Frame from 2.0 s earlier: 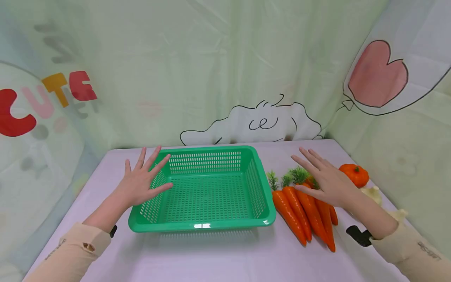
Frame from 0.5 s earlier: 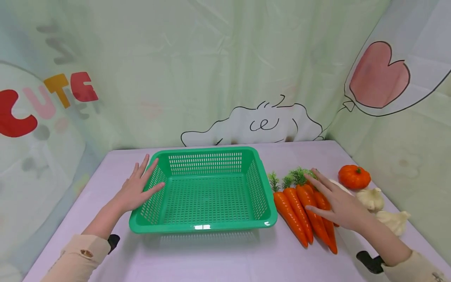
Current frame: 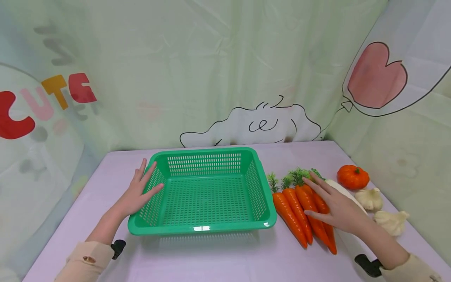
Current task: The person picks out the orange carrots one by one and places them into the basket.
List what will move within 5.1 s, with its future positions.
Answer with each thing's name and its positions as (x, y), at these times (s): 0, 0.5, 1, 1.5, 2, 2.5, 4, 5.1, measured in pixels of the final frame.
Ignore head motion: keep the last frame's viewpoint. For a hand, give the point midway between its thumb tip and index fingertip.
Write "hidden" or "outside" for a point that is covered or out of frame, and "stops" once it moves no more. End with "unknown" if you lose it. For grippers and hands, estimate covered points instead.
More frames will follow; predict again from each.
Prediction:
orange carrot with green top: (312, 215) (312, 215) (312, 215) (311, 214) (309, 209) (309, 204) (295, 190) (270, 182)
right hand: (313, 195) (312, 198) (311, 201) (310, 202) (312, 198) (314, 194) (300, 174) (273, 165)

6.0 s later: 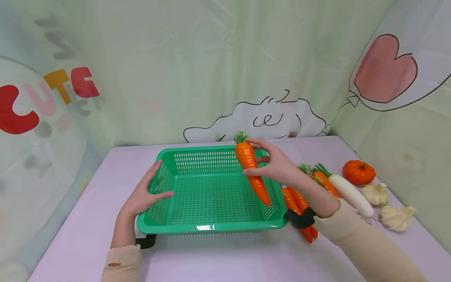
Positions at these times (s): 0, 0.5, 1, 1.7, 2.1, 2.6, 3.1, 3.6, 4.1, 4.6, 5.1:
orange carrot with green top: (252, 170) (236, 167) (224, 165) (213, 165) (208, 171) (205, 176) (200, 184) (195, 189) (192, 199) (188, 201) (184, 202)
right hand: (255, 155) (239, 153) (228, 153) (217, 154) (212, 160) (209, 166) (204, 173) (200, 179) (196, 189) (191, 192) (189, 193)

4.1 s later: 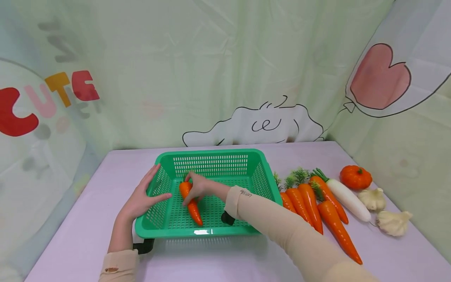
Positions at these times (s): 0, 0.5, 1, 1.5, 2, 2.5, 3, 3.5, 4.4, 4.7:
orange carrot with green top: (191, 202) (186, 204) (183, 205) stops
right hand: (195, 193) (190, 195) (188, 197) (187, 197) (187, 192) (190, 183) (198, 182) (213, 174) (244, 167) (255, 170)

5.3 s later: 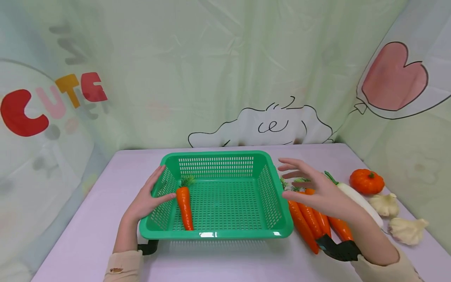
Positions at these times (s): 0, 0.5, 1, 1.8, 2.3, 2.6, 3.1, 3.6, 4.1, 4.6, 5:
orange carrot with green top: (343, 231) (343, 231) (343, 231) (343, 231) (343, 231) (343, 231) (346, 236) (344, 237) (345, 232) (342, 221) (330, 212)
right hand: (290, 175) (314, 180) (346, 187) (358, 204) (351, 214) (349, 216) (345, 221) (343, 221) (347, 214) (346, 202) (338, 193)

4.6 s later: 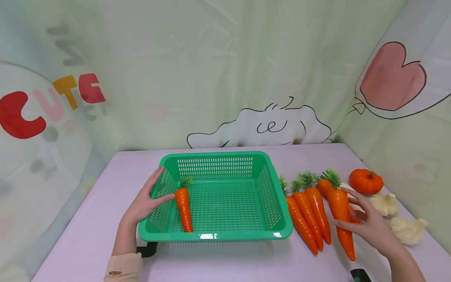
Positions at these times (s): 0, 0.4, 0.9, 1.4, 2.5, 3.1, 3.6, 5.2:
orange carrot with green top: (342, 221) (331, 213) (316, 200) (295, 189) (254, 168) (237, 164) (226, 163) (203, 181)
right hand: (346, 202) (338, 193) (323, 179) (302, 168) (259, 152) (242, 148) (231, 149) (209, 169)

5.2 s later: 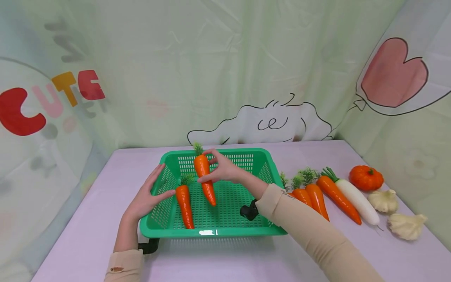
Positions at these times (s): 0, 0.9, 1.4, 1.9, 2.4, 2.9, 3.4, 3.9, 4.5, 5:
orange carrot with green top: (205, 179) (201, 188) (199, 195) (198, 199) stops
right hand: (211, 167) (206, 178) (204, 185) (204, 189) (205, 189) (208, 177) (210, 168) (224, 160) (255, 159) (295, 152)

